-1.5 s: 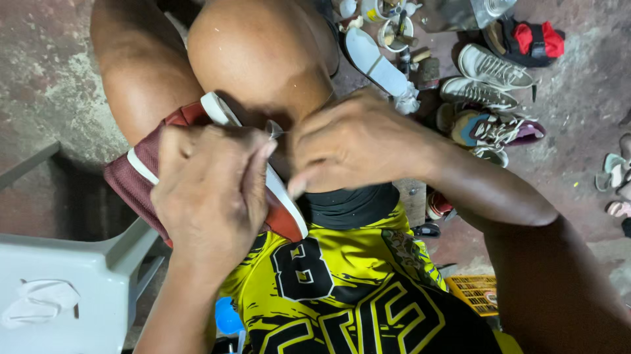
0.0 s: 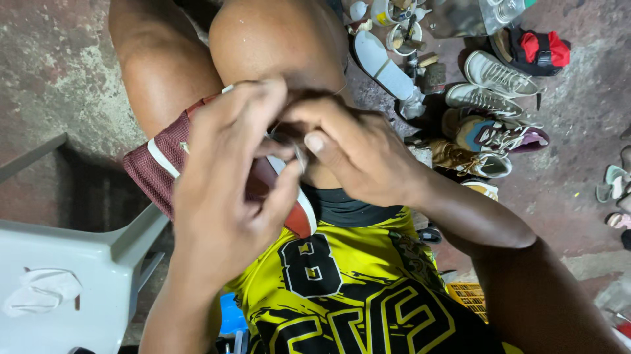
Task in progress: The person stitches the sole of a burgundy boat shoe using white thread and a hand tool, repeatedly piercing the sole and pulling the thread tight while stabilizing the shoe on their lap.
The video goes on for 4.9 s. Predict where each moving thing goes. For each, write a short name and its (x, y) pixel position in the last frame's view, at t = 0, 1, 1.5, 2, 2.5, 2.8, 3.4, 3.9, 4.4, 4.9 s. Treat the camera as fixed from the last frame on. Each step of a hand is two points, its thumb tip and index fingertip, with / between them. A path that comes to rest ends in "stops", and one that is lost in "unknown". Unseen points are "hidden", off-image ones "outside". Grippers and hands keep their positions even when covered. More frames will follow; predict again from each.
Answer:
burgundy boat shoe: (212, 165) (220, 179) (219, 182) (230, 174) (232, 176) (230, 177) (209, 150) (229, 184) (234, 194) (232, 176)
wooden-handled stitching awl: hidden (304, 134) (300, 136) (331, 141) (331, 126) (316, 107) (281, 85) (359, 139) (290, 208) (304, 181)
white thread: (294, 149) (309, 132) (149, 206) (296, 134) (294, 144) (279, 142) (337, 83) (309, 162) (359, 127) (278, 169)
left hand: (282, 168)/(257, 110) (175, 201)/(183, 201) (89, 216)/(82, 231) (231, 196)/(219, 170) (209, 193)/(192, 175) (235, 204)/(205, 163) (155, 191)/(191, 142) (189, 187)/(191, 142) (195, 199)/(202, 151) (239, 178)/(222, 139)
right hand: (315, 134)/(300, 108) (266, 174)/(262, 104) (263, 180)/(259, 108) (315, 183)/(309, 79) (304, 140)/(317, 135) (305, 82)/(308, 109) (266, 92)/(273, 120) (342, 143)/(327, 121) (293, 206)/(253, 195) (312, 194)/(274, 164)

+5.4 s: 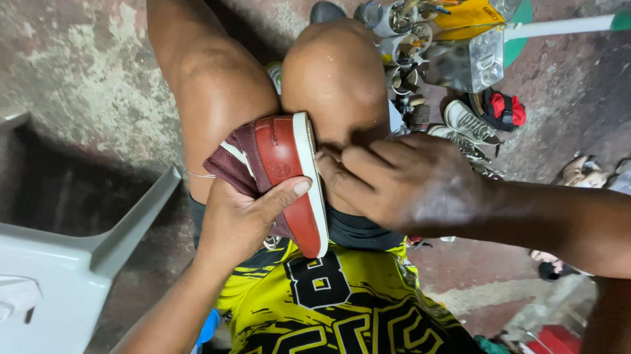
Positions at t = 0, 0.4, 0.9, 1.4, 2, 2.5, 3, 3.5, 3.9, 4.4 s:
burgundy boat shoe: (274, 177) (260, 172) (261, 183) (294, 192) (302, 187) (292, 203) (277, 192) (271, 191) (268, 193) (265, 195)
wooden-handled stitching awl: hidden hidden hidden hidden hidden (397, 166) (376, 182) (365, 180) (366, 173) (367, 164)
white thread: (200, 176) (200, 176) (200, 176) (210, 196) (257, 174) (352, 165) (333, 163) (330, 167) stops
left hand: (305, 182)/(297, 160) (296, 182)/(290, 166) (293, 181)/(287, 165) (119, 205)/(130, 212) (240, 221)/(238, 217) (259, 199)/(269, 187) (272, 195)/(269, 166) (265, 182)/(263, 159) (270, 198)/(269, 166) (266, 202)/(263, 167)
right hand: (341, 183)/(330, 155) (327, 169)/(313, 156) (308, 162)/(310, 160) (374, 158)/(364, 151) (382, 145)/(372, 150) (368, 174)/(358, 168) (365, 181)/(357, 171) (360, 181)/(351, 171) (350, 197)/(360, 174) (343, 192)/(389, 168)

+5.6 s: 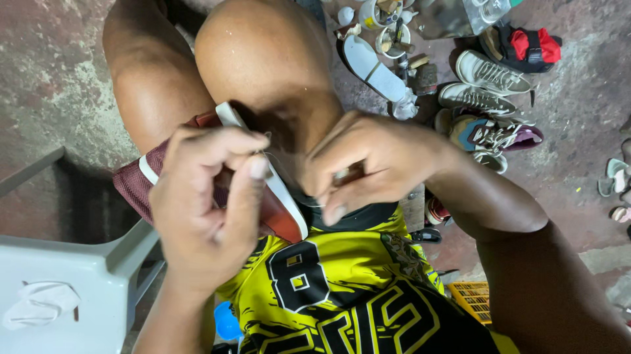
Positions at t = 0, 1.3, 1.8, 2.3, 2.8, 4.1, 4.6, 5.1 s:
burgundy boat shoe: (212, 175) (212, 175) (225, 171) (216, 185) (217, 184) (226, 191) (227, 195) (217, 177)
wooden-handled stitching awl: (340, 175) hidden (303, 133) (295, 131) (293, 135) (335, 80) (277, 121) (311, 144)
white thread: (268, 146) (286, 159) (292, 129) (297, 135) (147, 211) (297, 128) (317, 93) (272, 152)
left hand: (262, 158)/(253, 137) (296, 180)/(263, 112) (223, 203)/(217, 189) (147, 202)/(168, 202) (93, 217)/(94, 245) (204, 195)/(196, 172) (224, 190)/(208, 158) (192, 169)/(186, 137)
right hand: (329, 222)/(333, 205) (311, 152)/(294, 123) (256, 173)/(253, 98) (255, 177)/(248, 108) (250, 177)/(247, 112) (334, 76)/(322, 100) (245, 135)/(265, 146) (313, 109)/(285, 133)

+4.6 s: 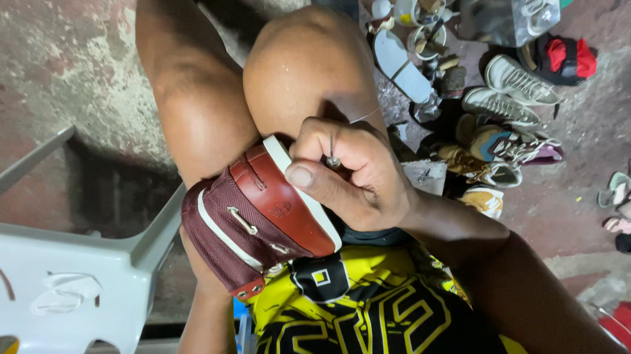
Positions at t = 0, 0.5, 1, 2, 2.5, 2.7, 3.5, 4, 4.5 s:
burgundy boat shoe: (258, 214) (260, 209) (262, 230) (276, 212) (256, 188) (246, 190) (262, 220) (291, 218) (280, 227)
wooden-handled stitching awl: (332, 160) (378, 201) (356, 246) (352, 205) (343, 181) (339, 171) hidden hidden (378, 166)
white thread: (360, 118) (315, 182) (353, 168) (321, 184) (181, 198) (181, 198) (196, 234) (187, 212) (363, 175)
left hand: (255, 210)/(239, 173) (237, 200)/(225, 159) (201, 238)/(214, 174) (309, 212)/(289, 178) (304, 195)/(292, 171) (301, 194)/(289, 173) (154, 234)/(170, 239) (265, 217)/(258, 203) (237, 202)/(255, 188)
right hand: (299, 174)/(316, 183) (393, 174)/(348, 182) (354, 243)/(328, 234) (371, 216)/(338, 197) (342, 186)/(317, 165) (322, 178)/(310, 176) (354, 182)/(341, 178) (388, 156)/(378, 152) (370, 174)/(355, 169)

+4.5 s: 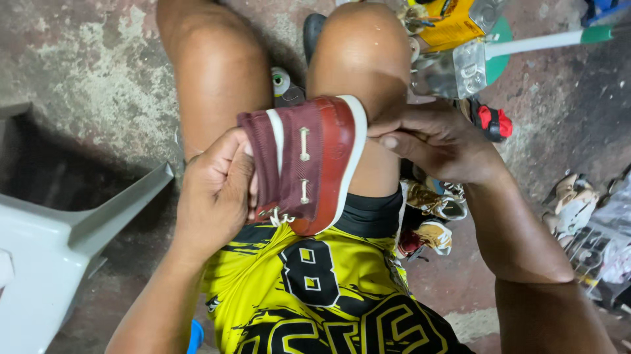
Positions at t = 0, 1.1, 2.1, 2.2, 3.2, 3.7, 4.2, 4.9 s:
burgundy boat shoe: (304, 165) (288, 151) (284, 150) (284, 150) (284, 150) (284, 150) (284, 150) (287, 165)
wooden-handled stitching awl: (389, 132) hidden (403, 135) (405, 141) (369, 147) (384, 141) (400, 134) (370, 134)
white thread: (375, 140) (347, 140) (346, 134) (350, 137) (343, 144) (327, 155) (367, 133) (174, 177)
left hand: (254, 149)/(270, 143) (281, 152)/(282, 123) (210, 166)/(203, 147) (241, 164)/(222, 142) (370, 163)/(403, 71) (374, 163)/(388, 60) (175, 153)/(189, 142) (117, 179)/(117, 219)
right hand: (382, 139)/(368, 134) (372, 147)/(365, 130) (382, 140)/(420, 139) (381, 141)/(418, 140) (350, 146)/(362, 138) (487, 98)/(483, 97) (397, 143)/(374, 108) (315, 163)/(327, 95)

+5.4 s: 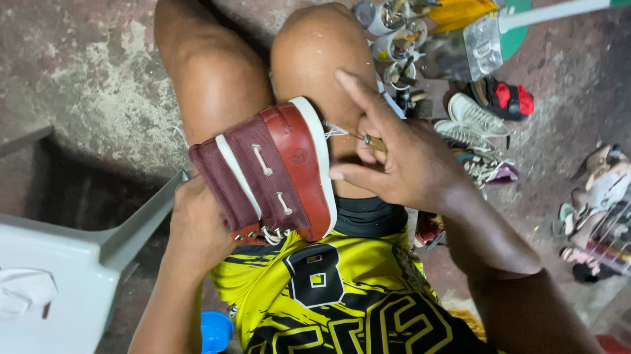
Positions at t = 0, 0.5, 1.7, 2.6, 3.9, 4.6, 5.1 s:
burgundy boat shoe: (266, 172) (262, 174) (303, 176) (409, 202) (413, 211) (329, 188) (244, 166)
wooden-handled stitching awl: (367, 141) (363, 137) hidden hidden (380, 70) (388, 78) (425, 134)
white thread: (335, 131) (328, 143) (377, 63) (332, 193) (302, 154) (439, 94) (340, 137)
left hand: (251, 201)/(252, 177) (236, 171)/(227, 171) (297, 219)/(297, 192) (173, 212)/(157, 190) (191, 179)/(177, 162) (263, 263)/(258, 208) (197, 166)/(199, 120)
right hand: (337, 181)/(342, 80) (341, 153)/(348, 141) (382, 151)/(309, 100) (481, 82)/(366, 118) (443, 61)/(363, 116) (424, 103)/(336, 104) (443, 113)/(399, 111)

